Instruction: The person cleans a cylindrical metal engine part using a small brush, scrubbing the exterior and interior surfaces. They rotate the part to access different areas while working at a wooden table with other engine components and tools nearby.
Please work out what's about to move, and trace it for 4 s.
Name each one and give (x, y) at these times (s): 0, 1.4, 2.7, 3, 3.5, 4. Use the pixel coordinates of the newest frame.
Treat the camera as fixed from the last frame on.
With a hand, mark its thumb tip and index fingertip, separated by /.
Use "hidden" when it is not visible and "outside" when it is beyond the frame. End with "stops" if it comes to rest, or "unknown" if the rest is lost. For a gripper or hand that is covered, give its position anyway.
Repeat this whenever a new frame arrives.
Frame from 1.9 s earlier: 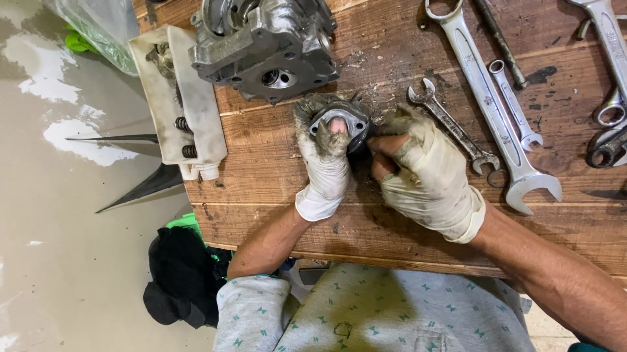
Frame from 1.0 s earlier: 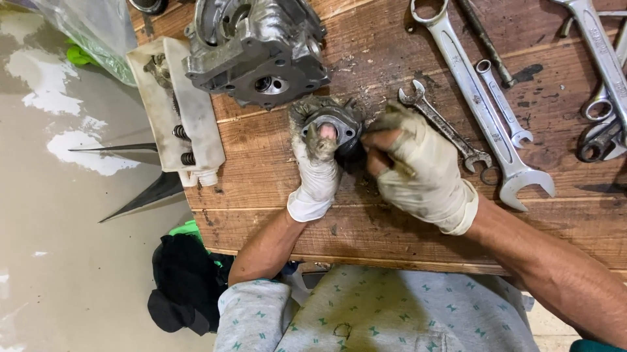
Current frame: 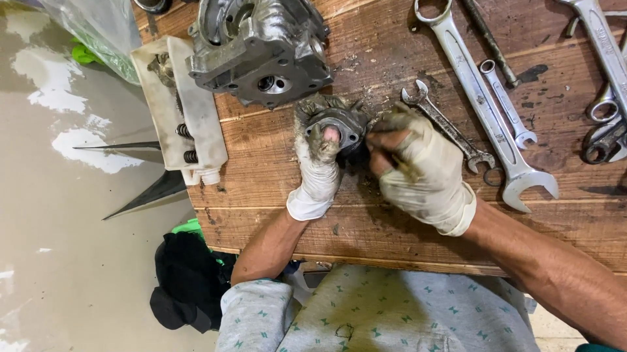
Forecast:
flanged metal intake pipe with black rubber end: (341, 135) (347, 148) (244, 126) (262, 111) (281, 119) (282, 101)
thin brush with brass-colored handle: (392, 157) (431, 151) hidden hidden (519, 161) (469, 181)
left hand: (305, 139)/(294, 121) (309, 136)/(331, 134) (68, 49)/outside (86, 8)/outside (94, 5)/outside outside
right hand: (376, 147)/(375, 141) (404, 131)/(409, 121) unknown

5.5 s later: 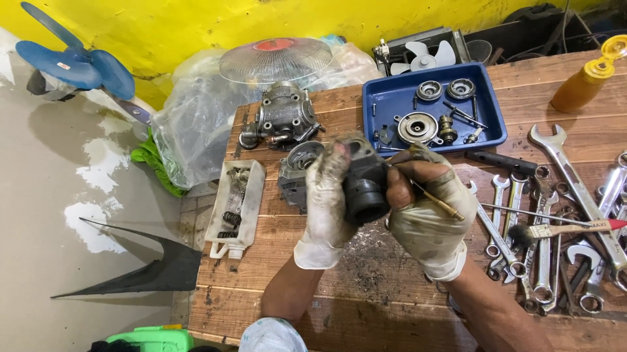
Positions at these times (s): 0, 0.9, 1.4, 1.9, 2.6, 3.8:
flanged metal intake pipe with black rubber end: (363, 181) (360, 177) (353, 170) (348, 173) (348, 178) (346, 185)
thin brush with brass-colored handle: (424, 193) (425, 192) (407, 199) (399, 206) (409, 187) (406, 205)
left hand: (349, 141)/(364, 142) (356, 136)/(359, 134) (333, 139)/(320, 122) (322, 150)/(303, 152) (328, 149)/(319, 142) (317, 145)/(356, 147)
right hand: (392, 163)/(397, 170) (387, 168)/(394, 172) (381, 171)/(386, 176) (375, 177)/(377, 179) (373, 181)/(377, 173) (369, 186)/(375, 184)

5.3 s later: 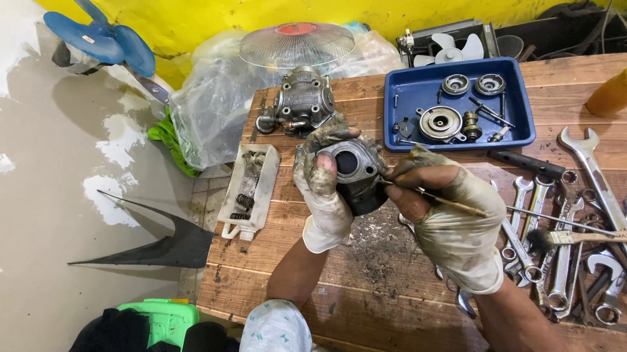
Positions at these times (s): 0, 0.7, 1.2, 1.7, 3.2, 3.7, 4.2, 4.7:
flanged metal intake pipe with black rubber end: (357, 174) (361, 186) (362, 180) (359, 173) (392, 214) (398, 220) (396, 221) (396, 226)
thin brush with brass-colored handle: (434, 198) (433, 202) (425, 201) (436, 192) (552, 214) (450, 227) (445, 234) (436, 245)
left hand: (327, 159)/(345, 134) (337, 170)/(359, 143) (339, 163)/(363, 140) (340, 168)/(340, 130) (394, 223)/(377, 186) (400, 230)/(389, 197) (394, 234)/(390, 199) (392, 235)/(399, 209)
right hand: (390, 190)/(405, 183) (387, 196)/(398, 192) (381, 191)/(392, 192) (396, 187)/(404, 180) (587, 217)/(530, 205) (427, 220)/(435, 214) (421, 231)/(430, 225) (414, 241)/(420, 235)

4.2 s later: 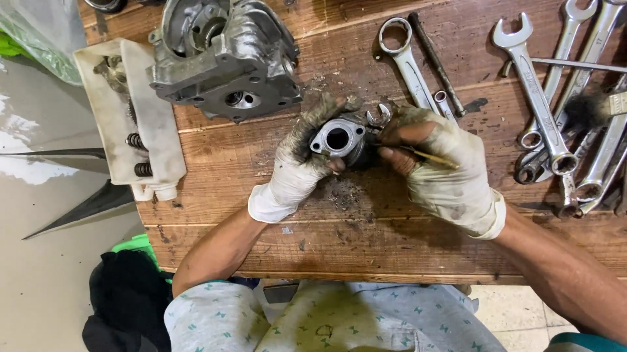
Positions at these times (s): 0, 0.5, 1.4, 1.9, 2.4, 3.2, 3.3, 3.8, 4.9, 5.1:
thin brush with brass-colored handle: (415, 154) (405, 164) (410, 162) (400, 184) (402, 186) (394, 201) (399, 194) (396, 197) (419, 164) (410, 173)
left hand: (342, 164)/(333, 103) (339, 168)/(348, 117) (346, 168)/(359, 124) (350, 167)/(357, 122) (357, 165)/(354, 121) (364, 158)/(346, 117) (364, 157)/(347, 117) (367, 158)/(347, 118) (355, 162)/(354, 119) (350, 168)/(355, 123)
right hand: (380, 153)/(394, 143) (374, 160)/(381, 154) (377, 162)/(385, 156) (377, 169)/(380, 161) (379, 170)/(380, 163) (373, 177)/(375, 171) (377, 174)/(378, 168) (375, 177)/(374, 171) (385, 162)/(389, 156) (378, 165)/(385, 163)

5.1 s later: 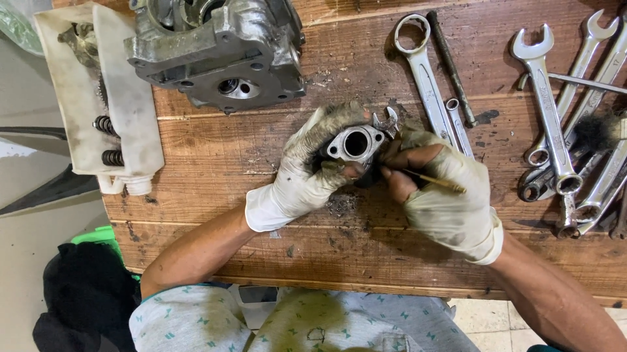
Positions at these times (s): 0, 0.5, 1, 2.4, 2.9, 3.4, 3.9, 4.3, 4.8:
thin brush with brass-colored handle: (423, 177) (419, 187) (419, 183) (422, 182) (415, 194) (409, 207) (465, 175) (426, 168) (425, 186)
left hand: (359, 171)/(363, 119) (362, 181)/(372, 128) (362, 174)/(368, 123) (363, 175)/(367, 122) (362, 173)/(367, 121) (370, 167)/(362, 119) (366, 165)/(358, 113) (326, 128)/(349, 102) (361, 165)/(353, 113)
right hand: (386, 167)/(395, 164) (393, 175)/(397, 168) (389, 171)/(397, 165) (391, 170)/(397, 165) (391, 174)/(396, 172) (384, 183)/(389, 177) (419, 162)/(431, 155) (390, 165)/(399, 155) (395, 172)/(398, 164)

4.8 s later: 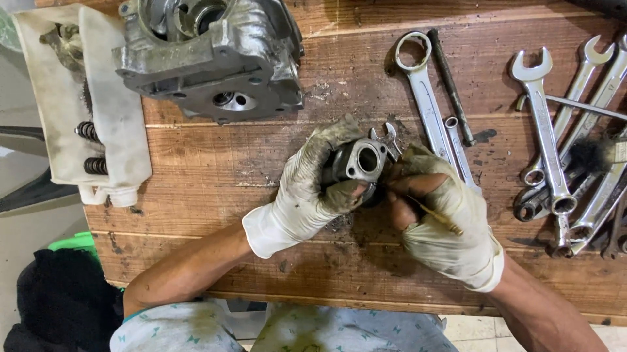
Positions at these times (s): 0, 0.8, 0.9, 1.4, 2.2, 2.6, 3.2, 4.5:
thin brush with brass-colored handle: (426, 209) (424, 222) (413, 229) (422, 223) (410, 233) (409, 233) (407, 235) (407, 238)
left hand: (362, 187)/(353, 132) (363, 180)/(345, 129) (362, 180)/(343, 126) (359, 177)/(338, 124) stops
right hand: (395, 193)/(398, 186) (387, 203)/(393, 195) (384, 206)/(390, 201) (389, 207)/(389, 198) (382, 210)/(384, 202) (383, 209)/(383, 203) (379, 211)/(382, 208) (383, 213)/(383, 201)

